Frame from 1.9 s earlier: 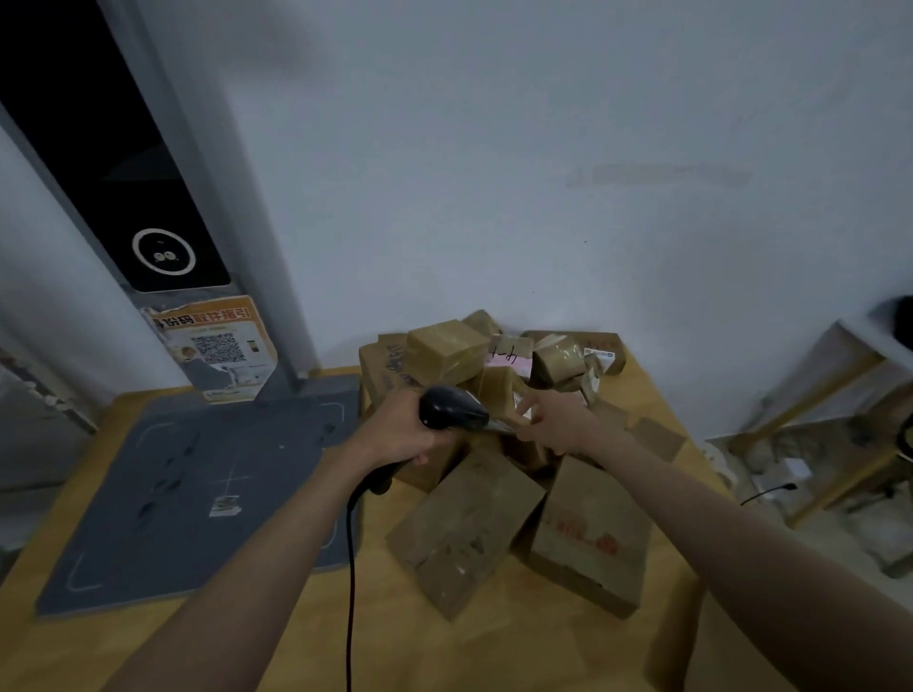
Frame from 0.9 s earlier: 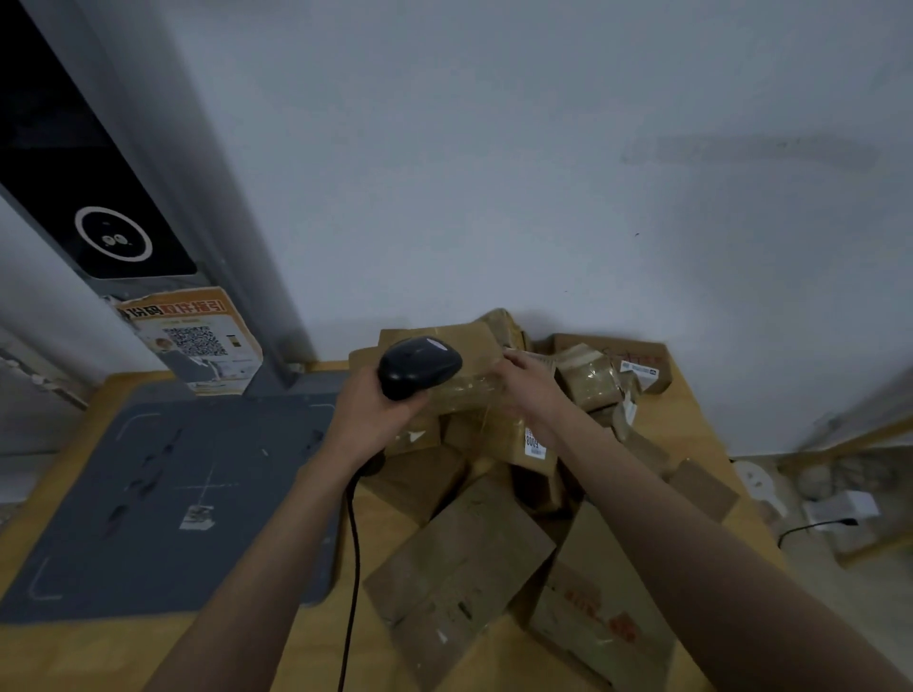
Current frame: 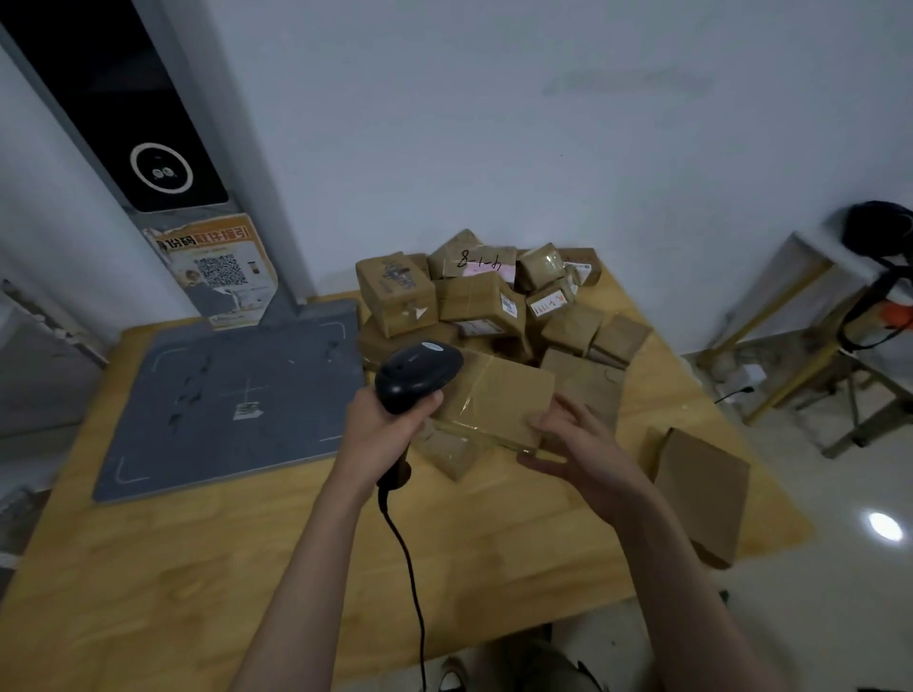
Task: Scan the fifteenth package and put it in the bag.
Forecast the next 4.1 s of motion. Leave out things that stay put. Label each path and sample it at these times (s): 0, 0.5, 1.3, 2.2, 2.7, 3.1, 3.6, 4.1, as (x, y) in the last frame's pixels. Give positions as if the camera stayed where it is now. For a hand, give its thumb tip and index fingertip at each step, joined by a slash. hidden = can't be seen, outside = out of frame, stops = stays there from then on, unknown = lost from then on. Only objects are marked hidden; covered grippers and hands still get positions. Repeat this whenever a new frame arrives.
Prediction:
black corded barcode scanner: (414, 380) (446, 370) (487, 349) (497, 373) (502, 393) (609, 444) outside outside
small taped cardboard box: (492, 401) (541, 387) (565, 355) (566, 369) (575, 387) (703, 488) outside outside
left hand: (444, 391)/(433, 380) (478, 385)/(468, 372) (486, 385)/(494, 345) (491, 408)/(506, 354) (490, 427)/(509, 375) (584, 471)/(616, 443) outside outside
right hand: (527, 417)/(540, 393) (592, 362)/(574, 362) (557, 392)/(592, 313) (563, 407)/(569, 320) (567, 420)/(583, 334) (664, 515)/(724, 440) outside outside

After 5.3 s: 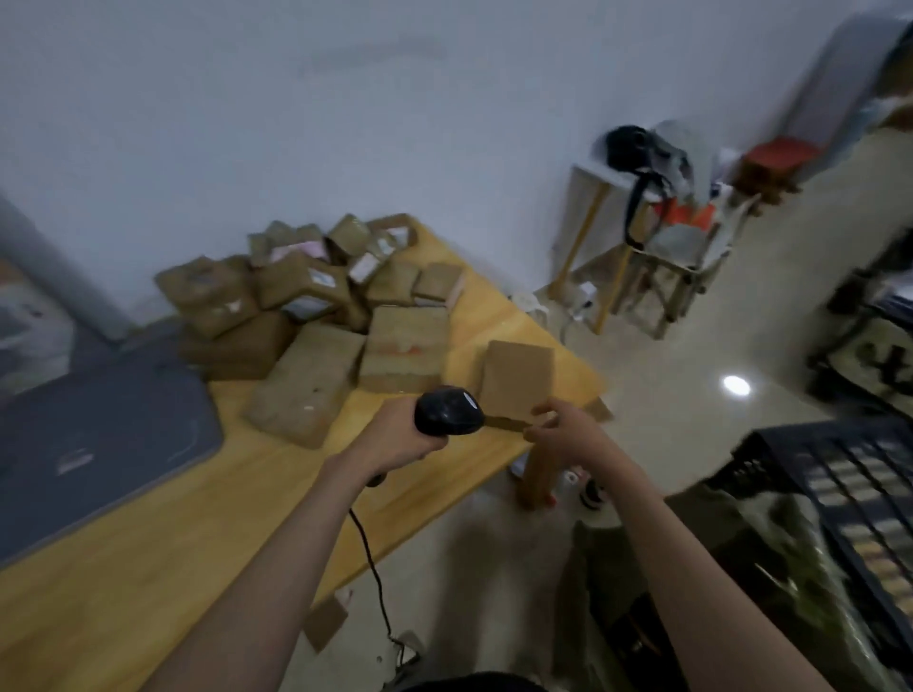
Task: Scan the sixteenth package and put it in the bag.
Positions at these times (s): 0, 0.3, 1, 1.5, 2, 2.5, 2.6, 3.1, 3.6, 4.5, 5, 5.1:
black corded barcode scanner: (445, 414) (307, 400) (236, 381) (259, 387) (258, 431) (237, 471) (226, 478) (233, 477) (271, 426) (284, 424) (257, 430) (247, 431)
long flat cardboard box: (305, 382) (305, 382) (305, 382) (305, 382) (313, 406) (297, 416) (295, 430) (328, 451) (326, 470) (319, 476) (327, 475) (330, 474)
left hand: (442, 442)/(436, 435) (312, 427)/(305, 424) (245, 400)/(236, 385) (268, 398)/(261, 380) (270, 443)/(268, 428) (249, 488)/(248, 483) (238, 496)/(236, 493) (236, 500)/(232, 493) (273, 438)/(270, 446) (290, 435)/(284, 445) (271, 442)/(268, 439) (263, 443)/(259, 443)
right hand: (523, 430)/(532, 412) (400, 405)/(409, 390) (310, 402)/(326, 399) (308, 400)/(326, 408) (323, 418)/(344, 410) (306, 450)/(313, 395) (308, 479)/(307, 425) (335, 492)/(341, 433) (334, 483)/(343, 408) (338, 480)/(345, 405) (338, 481)/(346, 407) (339, 481)/(358, 405)

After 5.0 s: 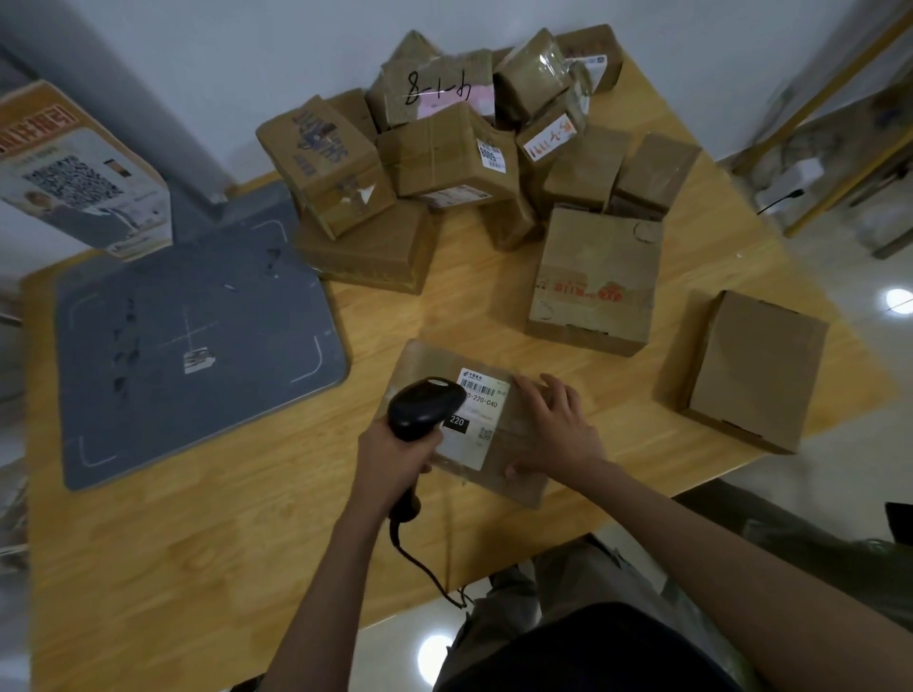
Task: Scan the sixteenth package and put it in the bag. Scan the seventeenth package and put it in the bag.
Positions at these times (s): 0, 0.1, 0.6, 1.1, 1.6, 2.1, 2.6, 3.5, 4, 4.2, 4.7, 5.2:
black corded barcode scanner: (421, 411) (407, 406) (408, 407) (479, 449) (715, 602) outside (881, 675) (856, 612) (625, 525) (623, 489) (647, 408) (545, 429)
long flat cardboard box: (471, 424) (474, 423) (488, 419) (573, 447) (759, 654) outside (878, 653) (806, 634) stops
plain brown mailer box: (756, 370) (756, 370) (756, 370) (756, 370) (756, 370) (756, 370) (756, 370) (756, 370) (756, 370) (756, 370) (743, 364) (646, 408)
left hand: (440, 433)/(435, 425) (428, 429)/(420, 422) (426, 430)/(420, 426) (495, 481)/(492, 463) (716, 645)/(700, 626) outside outside (850, 653)/(826, 651) (625, 562)/(617, 563) (623, 525)/(614, 525) (655, 438)/(645, 439) (564, 457)/(555, 456)
right hand: (508, 475)/(521, 373) (509, 475)/(537, 374) (542, 449)/(576, 405) (659, 545)/(682, 499) outside outside outside outside (741, 520)/(748, 488) (755, 469)/(772, 439) (746, 430)/(756, 381) (661, 406)/(664, 374)

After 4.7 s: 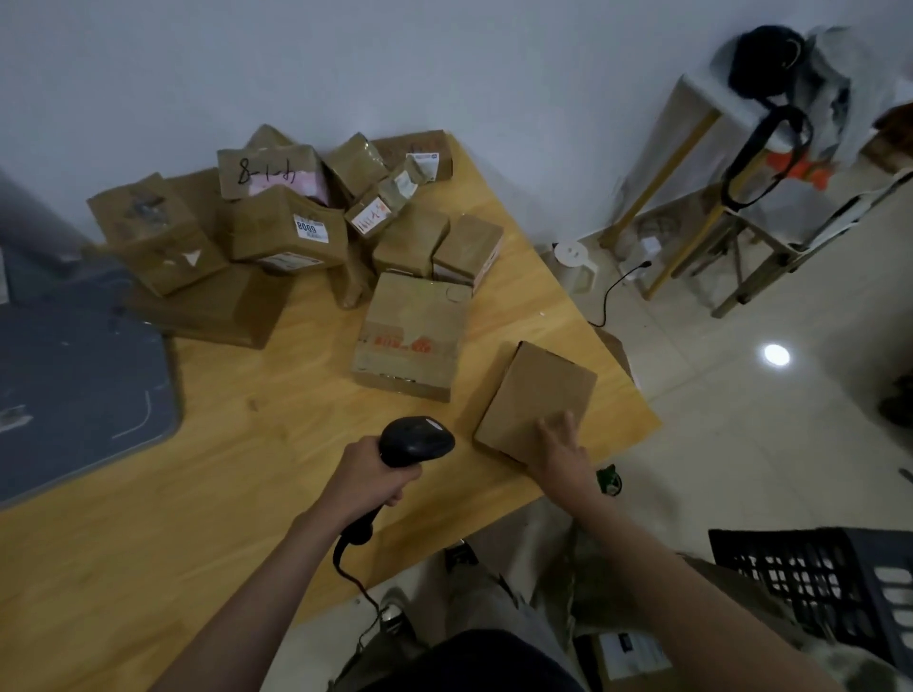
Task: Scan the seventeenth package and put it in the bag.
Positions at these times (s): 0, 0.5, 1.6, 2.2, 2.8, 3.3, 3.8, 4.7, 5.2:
black corded barcode scanner: (411, 444) (331, 470) (219, 527) (247, 521) (258, 519) (244, 520) (362, 509) outside (608, 635)
plain brown mailer box: (535, 405) (453, 449) (324, 466) (348, 478) (351, 484) (348, 485) (444, 507) outside (706, 667)
left hand: (415, 471)/(410, 472) (345, 495)/(341, 496) (240, 548)/(239, 525) (254, 553)/(248, 534) (247, 541)/(249, 514) (232, 550)/(233, 523) (361, 542)/(362, 513) outside (593, 664)/(585, 651)
right hand: (529, 463)/(541, 419) (454, 445)/(461, 416) (356, 408)/(362, 422) (383, 489)/(401, 448) (392, 489)/(400, 448) (391, 490)/(397, 450) (497, 524)/(513, 497) outside (715, 667)/(737, 685)

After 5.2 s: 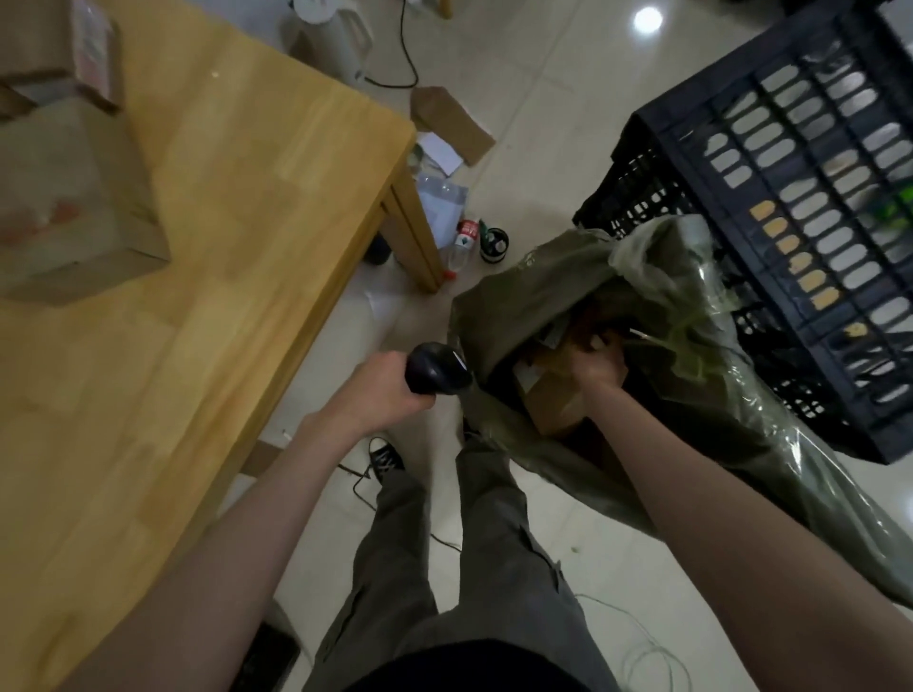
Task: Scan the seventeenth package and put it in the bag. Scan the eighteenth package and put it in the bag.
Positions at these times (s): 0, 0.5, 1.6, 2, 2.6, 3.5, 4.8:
black corded barcode scanner: (434, 370) (354, 361) outside outside outside outside outside
cardboard box with red print: (71, 203) (71, 203) (71, 203) (71, 203) (44, 273) (53, 357) (90, 355)
left hand: (429, 401)/(418, 396) (360, 392)/(337, 391) outside outside outside outside outside
right hand: (571, 331)/(603, 332) (497, 356)/(502, 336) outside/(5, 262) (45, 205)/(106, 196) (58, 289)/(86, 248) (111, 381)/outside (93, 439)/(48, 329)

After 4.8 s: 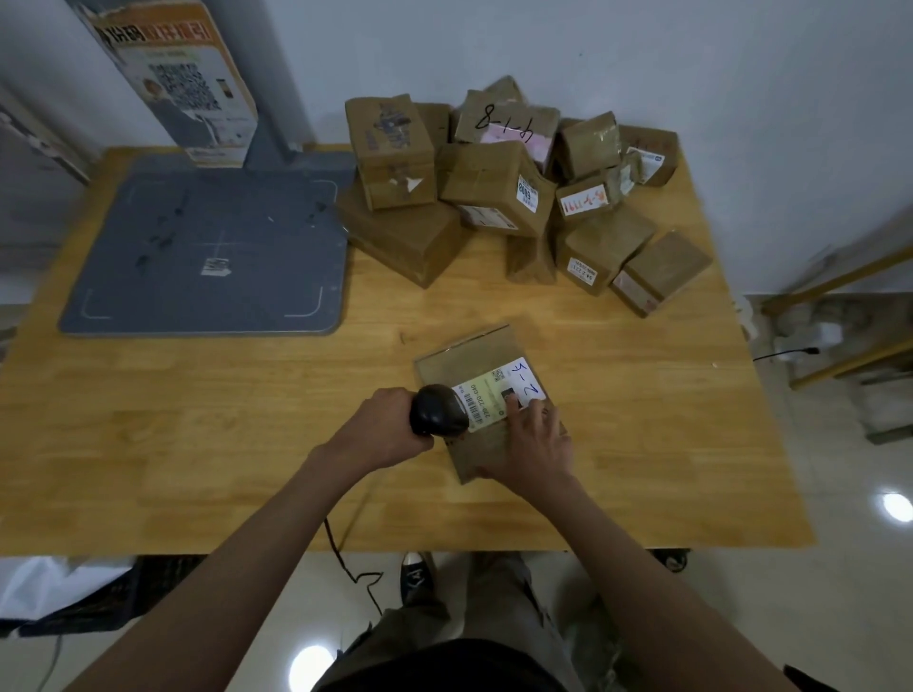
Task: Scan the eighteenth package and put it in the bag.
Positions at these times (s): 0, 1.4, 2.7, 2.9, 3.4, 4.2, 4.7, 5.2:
black corded barcode scanner: (437, 412) (441, 375) (469, 353) (462, 389) (576, 556) outside outside outside
cardboard box with red print: (488, 401) (488, 406) (536, 384) (539, 420) (647, 618) outside outside outside
left hand: (424, 440)/(420, 428) (441, 402)/(430, 384) (467, 379)/(458, 389) (455, 418)/(440, 431) (553, 585)/(543, 577) outside outside outside
right hand: (467, 473)/(515, 393) (478, 472)/(512, 394) (572, 418)/(615, 387) (588, 465)/(628, 444) outside outside outside outside

